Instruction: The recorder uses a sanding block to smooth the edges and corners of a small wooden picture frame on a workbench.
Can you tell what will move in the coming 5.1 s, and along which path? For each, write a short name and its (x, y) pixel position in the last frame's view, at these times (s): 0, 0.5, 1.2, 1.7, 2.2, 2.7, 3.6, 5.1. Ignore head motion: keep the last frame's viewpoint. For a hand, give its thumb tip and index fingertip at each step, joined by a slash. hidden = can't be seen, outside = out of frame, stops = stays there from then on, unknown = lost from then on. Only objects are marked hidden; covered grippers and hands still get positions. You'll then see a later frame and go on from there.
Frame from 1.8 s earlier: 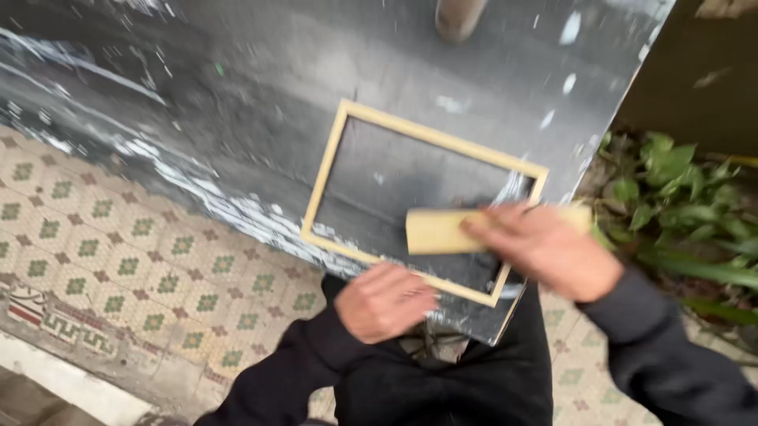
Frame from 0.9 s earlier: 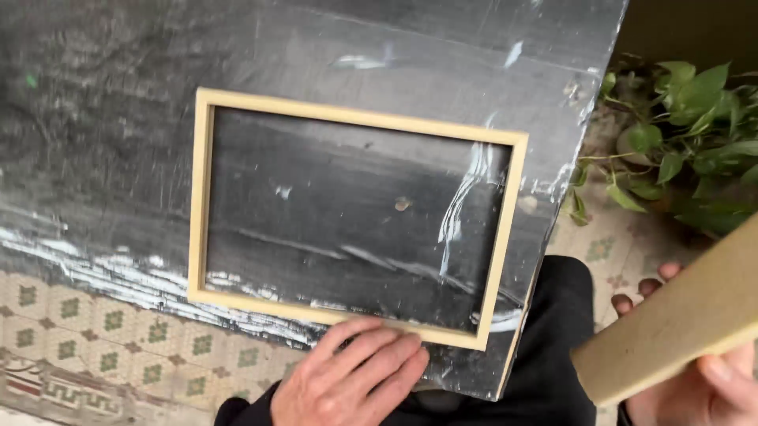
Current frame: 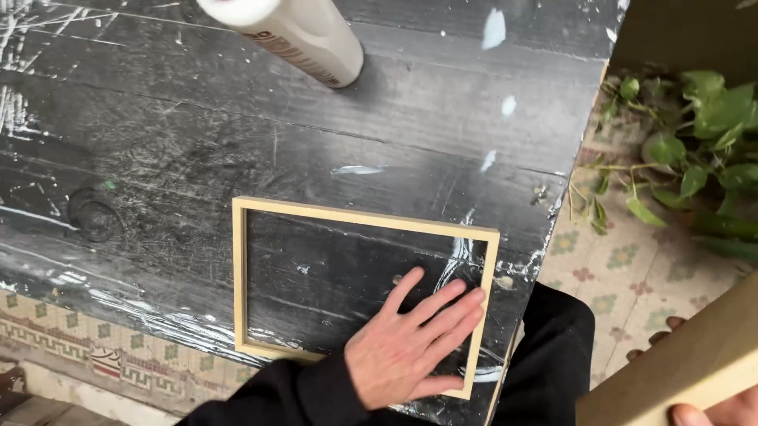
light wooden picture frame: (361, 296) (361, 296) (361, 296) (377, 272) (367, 319) (379, 298) (377, 279) (380, 282)
long tan sanding block: (699, 361) (693, 408) (638, 416) (606, 374) (521, 225) (516, 219) outside (523, 218)
left hand: (463, 391)/(477, 306) (504, 299)/(514, 206) (445, 238)/(442, 163) (304, 220)/(292, 198) (472, 403)/(460, 378) (487, 382)/(456, 379) (488, 392)/(452, 390) (487, 388)/(452, 382)
right hand: (678, 395)/(716, 329) outside/(714, 405) outside/(668, 372) (585, 378)/(647, 323) (489, 231)/(490, 180) (483, 216)/(492, 173) (498, 421)/(490, 387) (483, 218)/(472, 175)

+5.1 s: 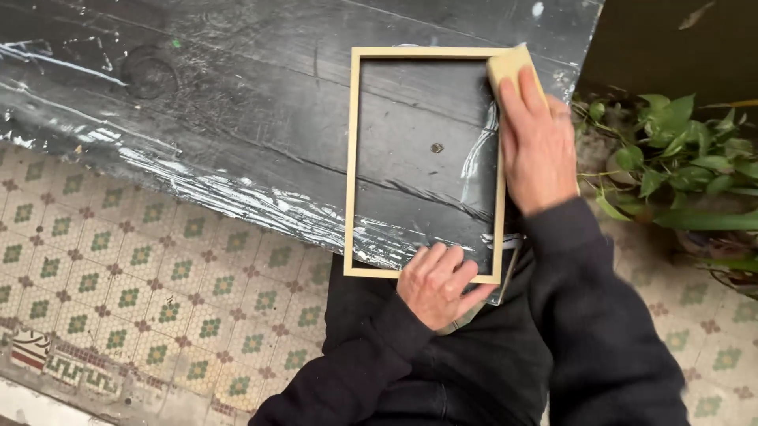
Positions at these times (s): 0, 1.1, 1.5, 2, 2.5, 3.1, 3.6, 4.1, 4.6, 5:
long tan sanding block: (535, 122) (534, 311) (532, 313) (531, 255) (532, 170) (529, 182) (529, 221) (529, 219) (529, 138) (526, 137)
left hand: (490, 284)/(462, 278) (484, 285)/(464, 273) (482, 284)/(463, 278) (481, 283)/(462, 275) (482, 286)/(462, 281) (484, 299)/(465, 291) (483, 299)/(461, 294) (485, 298)/(466, 289) (485, 290)/(463, 285) (484, 290)/(464, 284)
right hand: (505, 126)/(503, 88) (495, 304)/(491, 263) (498, 303)/(494, 264) (504, 260)/(495, 218) (506, 174)/(500, 133) (507, 181)/(500, 133) (502, 226)/(501, 177) (506, 215)/(505, 176) (505, 152)/(508, 106) (502, 150)/(502, 96)

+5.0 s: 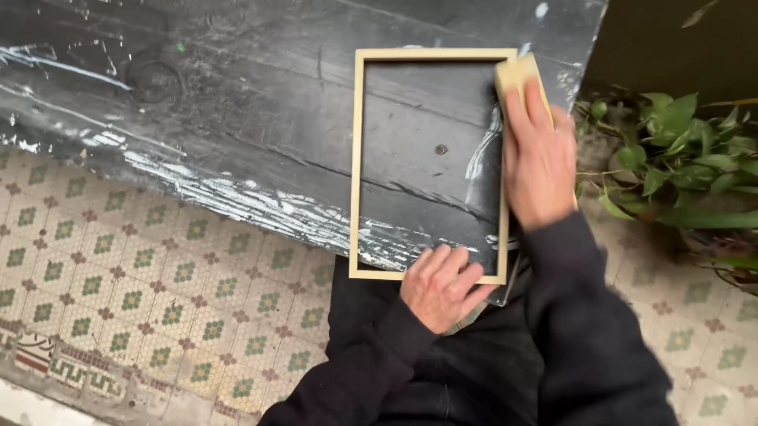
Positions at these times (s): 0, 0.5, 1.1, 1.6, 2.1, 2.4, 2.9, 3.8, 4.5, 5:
long tan sanding block: (537, 133) (542, 119) (534, 215) (537, 272) (536, 284) (543, 131) (538, 152) (533, 191) (534, 232) (533, 228)
right hand: (512, 145)/(513, 91) (514, 139)/(516, 91) (510, 222)/(508, 176) (509, 277)/(505, 233) (509, 288)/(506, 246) (514, 143)/(516, 104) (509, 158)/(515, 108) (504, 193)/(506, 141) (503, 232)/(504, 180) (505, 234)/(503, 190)

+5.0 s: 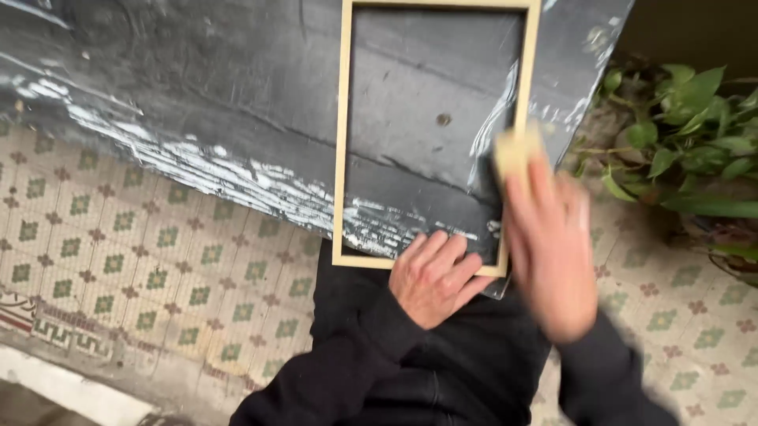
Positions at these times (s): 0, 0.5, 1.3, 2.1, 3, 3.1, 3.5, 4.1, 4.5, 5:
light wooden picture frame: (430, 130) (424, 129) (453, 122) (409, 148) (387, 150) stops
long tan sanding block: (546, 215) (635, 281) (655, 321) (596, 225) (545, 240) (539, 284) (540, 265) (547, 216) (547, 210) (537, 274)
left hand: (488, 278)/(466, 271) (478, 292)/(477, 258) (405, 27)/outside (458, 273)/(450, 234) (495, 257)/(470, 249) stops
right hand: (512, 221)/(514, 171) (622, 271)/(659, 232) (635, 307)/(674, 270) (555, 221)/(570, 171) (516, 247)/(519, 194) (512, 271)/(512, 219) (504, 266)/(510, 218) (515, 215)/(523, 163) (516, 212)/(527, 158) (501, 270)/(509, 227)

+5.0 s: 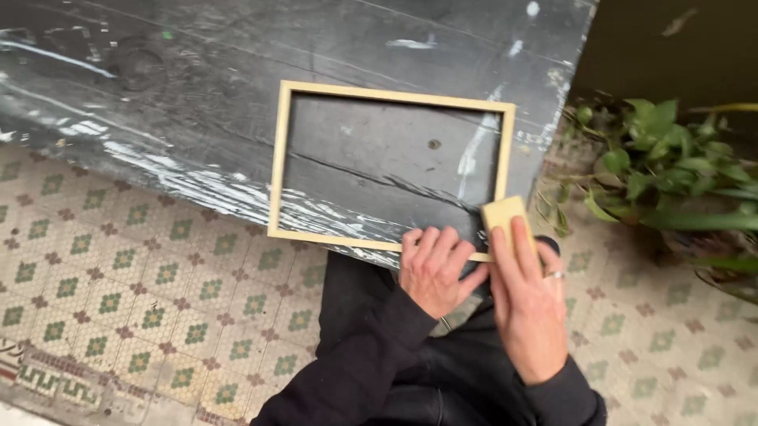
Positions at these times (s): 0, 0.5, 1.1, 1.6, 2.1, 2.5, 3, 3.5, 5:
light wooden picture frame: (390, 170) (392, 171) (389, 171) (394, 178) (394, 176) (394, 177) (398, 174) (396, 177) (393, 188)
long tan sanding block: (526, 270) (530, 176) (528, 170) (527, 255) (532, 181) (531, 181) (543, 194) (537, 266) (532, 214)
left hand: (489, 265)/(468, 255) (490, 277)/(469, 267) (491, 274)/(469, 263) (489, 272)/(469, 261) (492, 270)/(472, 261) (492, 272)/(471, 262) (494, 272)/(470, 264) (492, 269)/(471, 260) (494, 285)/(473, 273)
right hand: (495, 270)/(498, 229) (503, 181)/(510, 134) (503, 176)/(507, 130) (500, 254)/(502, 213) (507, 199)/(514, 153) (507, 193)/(511, 143) (517, 204)/(520, 156) (507, 269)/(509, 225) (508, 218)/(517, 164)

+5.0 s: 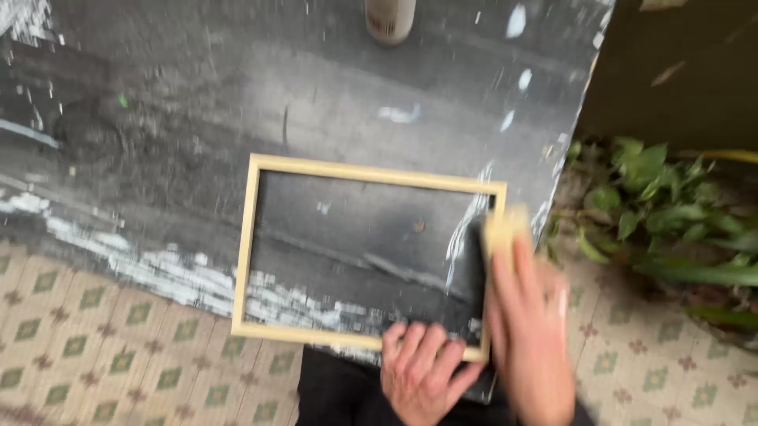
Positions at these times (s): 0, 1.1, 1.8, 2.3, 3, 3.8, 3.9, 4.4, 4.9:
light wooden picture frame: (370, 258) (369, 252) (364, 259) (370, 258) (362, 258) (370, 251) (376, 256) (386, 272) (386, 272)
long tan sanding block: (522, 296) (524, 256) (523, 279) (529, 277) (520, 248) (542, 212) (597, 246) (601, 369) (612, 367)
left hand: (481, 362)/(458, 350) (480, 348)/(458, 340) (476, 351)/(453, 342) (477, 342)/(454, 333) (477, 344)/(455, 337) (480, 337)/(455, 326) (483, 349)/(462, 324) (443, 398)/(435, 358) (358, 374)/(323, 326)
right hand: (496, 294)/(505, 240) (497, 282)/(506, 234) (497, 274)/(502, 226) (497, 296)/(501, 247) (494, 267)/(501, 223) (515, 229)/(517, 178) (570, 250)/(593, 209) (586, 359)/(610, 321) (607, 365)/(602, 347)

